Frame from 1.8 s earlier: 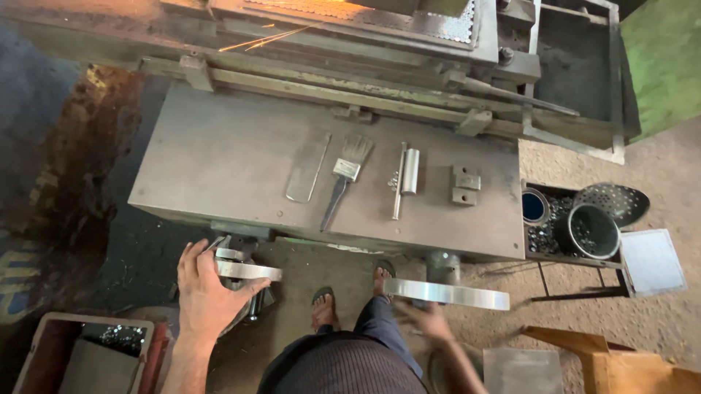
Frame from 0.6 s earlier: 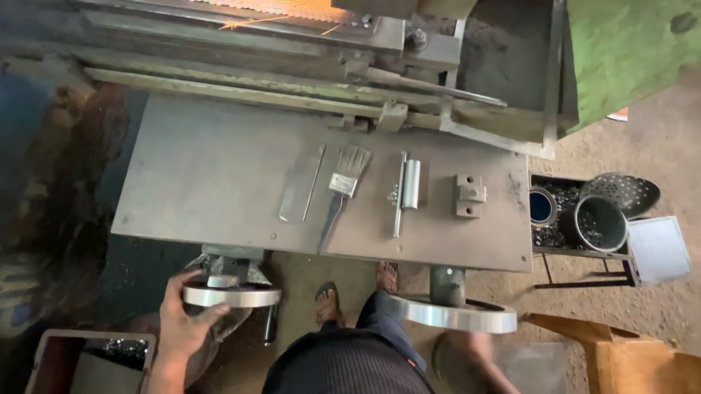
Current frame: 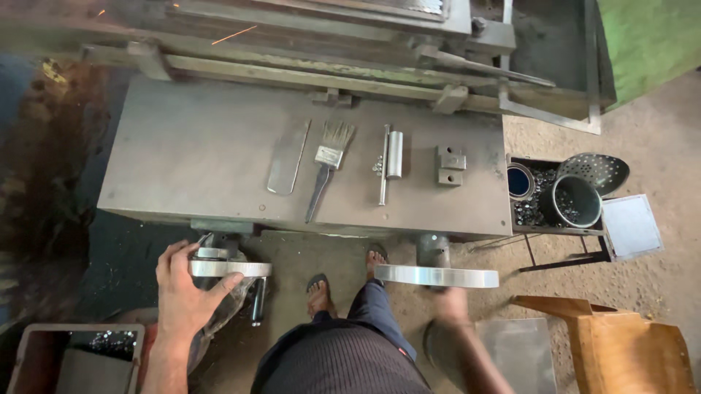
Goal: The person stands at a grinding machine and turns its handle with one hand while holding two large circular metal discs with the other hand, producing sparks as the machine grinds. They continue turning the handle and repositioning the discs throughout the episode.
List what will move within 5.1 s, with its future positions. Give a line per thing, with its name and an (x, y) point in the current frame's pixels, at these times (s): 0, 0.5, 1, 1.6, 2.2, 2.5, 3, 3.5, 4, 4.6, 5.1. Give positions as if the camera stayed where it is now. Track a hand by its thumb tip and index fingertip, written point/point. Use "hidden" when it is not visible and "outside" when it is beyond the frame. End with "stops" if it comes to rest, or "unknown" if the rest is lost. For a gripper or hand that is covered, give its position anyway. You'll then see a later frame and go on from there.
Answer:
left hand: (236, 277)/(192, 247) (243, 282)/(192, 249) (194, 264)/(196, 246) (168, 263)/(188, 241) (255, 282)/(173, 263) (256, 279)/(169, 260) (255, 278)/(169, 259) (218, 278)/(179, 259) (206, 280)/(165, 247) (250, 281)/(185, 250) (202, 268)/(189, 247)
right hand: (420, 277)/(422, 272) (462, 288)/(453, 285) (456, 293)/(429, 300) (361, 280)/(364, 277) (364, 301)/(368, 298) (476, 297)/(463, 293) (421, 286)/(423, 277) (441, 291)/(449, 281) (473, 292)/(465, 291) (476, 288)/(466, 288) (402, 300)/(387, 304)

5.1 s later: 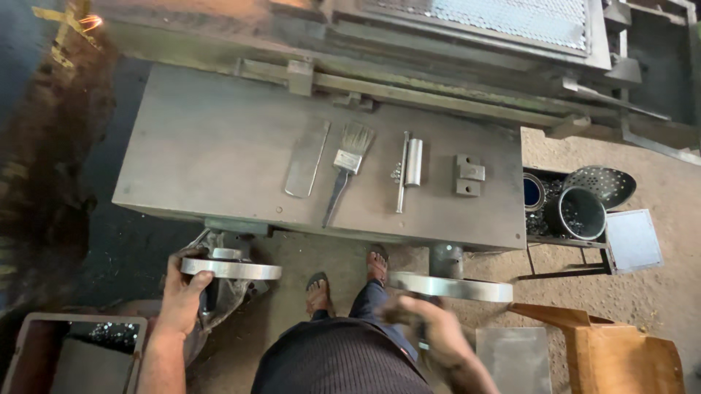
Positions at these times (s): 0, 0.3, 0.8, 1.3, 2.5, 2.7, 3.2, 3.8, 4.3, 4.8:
left hand: (213, 268)/(200, 245) (197, 261)/(197, 235) (184, 263)/(179, 238) (266, 283)/(209, 248) (249, 285)/(201, 251) (184, 269)/(212, 241) (187, 266)/(181, 248) (275, 277)/(204, 241) (268, 278)/(194, 238) (223, 263)/(172, 241)
right hand: (411, 307)/(395, 311) (495, 307)/(476, 319) (404, 280)/(403, 278) (371, 306)/(369, 301) (476, 313)/(496, 289) (406, 294)/(408, 285) (450, 296)/(447, 289) (449, 297)/(441, 294) (441, 311)/(416, 312) (372, 292)/(365, 285)

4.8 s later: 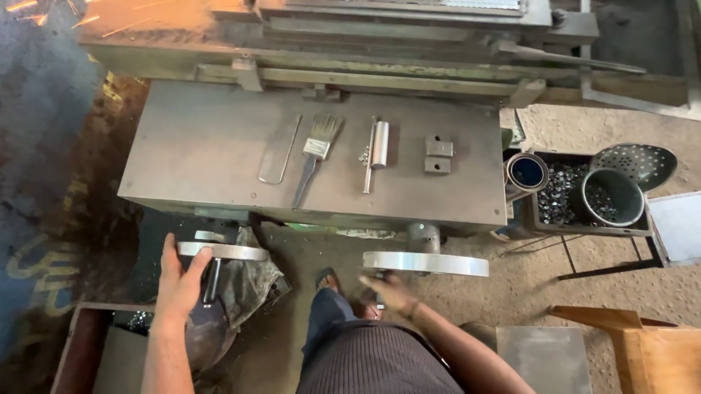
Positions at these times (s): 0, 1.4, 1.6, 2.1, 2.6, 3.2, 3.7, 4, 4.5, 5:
small silver handwheel: (222, 252) (261, 253) (256, 253) (249, 248) (254, 246) (252, 247) (249, 251) (245, 247) (258, 247) (277, 251)
large silver handwheel: (426, 264) (448, 272) (445, 276) (443, 260) (442, 256) (442, 259) (442, 264) (440, 259) (448, 259) (467, 265)
left hand: (207, 246)/(170, 229) (292, 259)/(220, 244) (277, 258)/(204, 244) (212, 232)/(212, 233) (281, 251)/(224, 215) (261, 252)/(210, 216) (220, 240)/(202, 215) (208, 240)/(191, 224) (288, 254)/(237, 219) (307, 256)/(258, 224)
right hand: (354, 276)/(352, 271) (447, 284)/(451, 273) (472, 295)/(504, 259) (376, 288)/(366, 280) (358, 280)/(346, 284) (363, 282)/(353, 276) (426, 288)/(408, 285) (375, 272)/(360, 273) (378, 304)/(369, 303) (432, 310)/(425, 309)

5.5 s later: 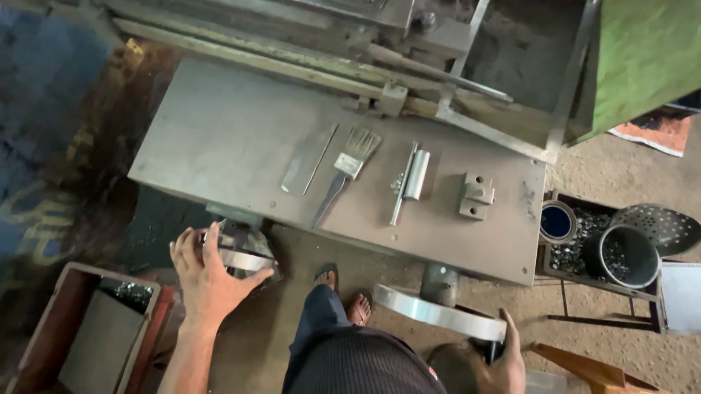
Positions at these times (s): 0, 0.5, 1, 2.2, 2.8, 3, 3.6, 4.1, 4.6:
small silver handwheel: (235, 258) (218, 278) (229, 278) (220, 262) (225, 267) (230, 266) (228, 266) (229, 258) (224, 259)
large silver handwheel: (440, 313) (441, 329) (440, 317) (433, 326) (442, 328) (446, 330) (447, 332) (441, 312) (442, 312)
left hand: (270, 268)/(214, 223) (188, 269)/(163, 229) (262, 284)/(208, 239) (194, 253)/(167, 210) (239, 283)/(166, 238) (244, 287)/(173, 236) (241, 283)/(172, 238) (220, 270)/(179, 226) (195, 260)/(203, 232)
right hand: (465, 344)/(503, 311) (346, 332)/(345, 320) (381, 322)/(377, 314) (450, 357)/(412, 342) (495, 375)/(448, 358) (392, 354)/(367, 333) (393, 360)/(371, 356) (472, 345)/(490, 304) (351, 322)/(339, 307)

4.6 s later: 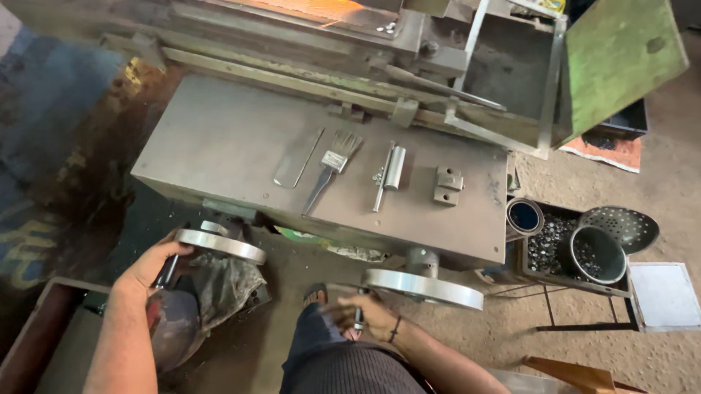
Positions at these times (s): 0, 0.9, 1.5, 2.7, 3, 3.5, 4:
left hand: (194, 242)/(201, 221) (233, 255)/(182, 216) (185, 225)/(192, 215) (177, 222)/(194, 233) (177, 223)/(200, 232) (248, 246)/(231, 259) (275, 253)/(241, 261)
right hand: (340, 301)/(328, 291) (442, 316)/(429, 308) (417, 309)/(404, 305) (372, 304)/(368, 303) (397, 317)/(375, 317) (442, 312)/(462, 296) (344, 292)/(345, 285)

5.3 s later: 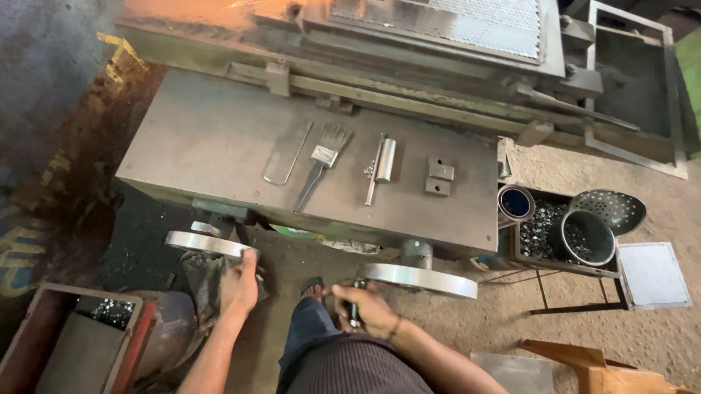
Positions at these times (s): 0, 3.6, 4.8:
large silver handwheel: (417, 279) (465, 285) (483, 283)
right hand: (340, 287)/(329, 293) (423, 312)/(410, 302) (451, 296)/(429, 298)

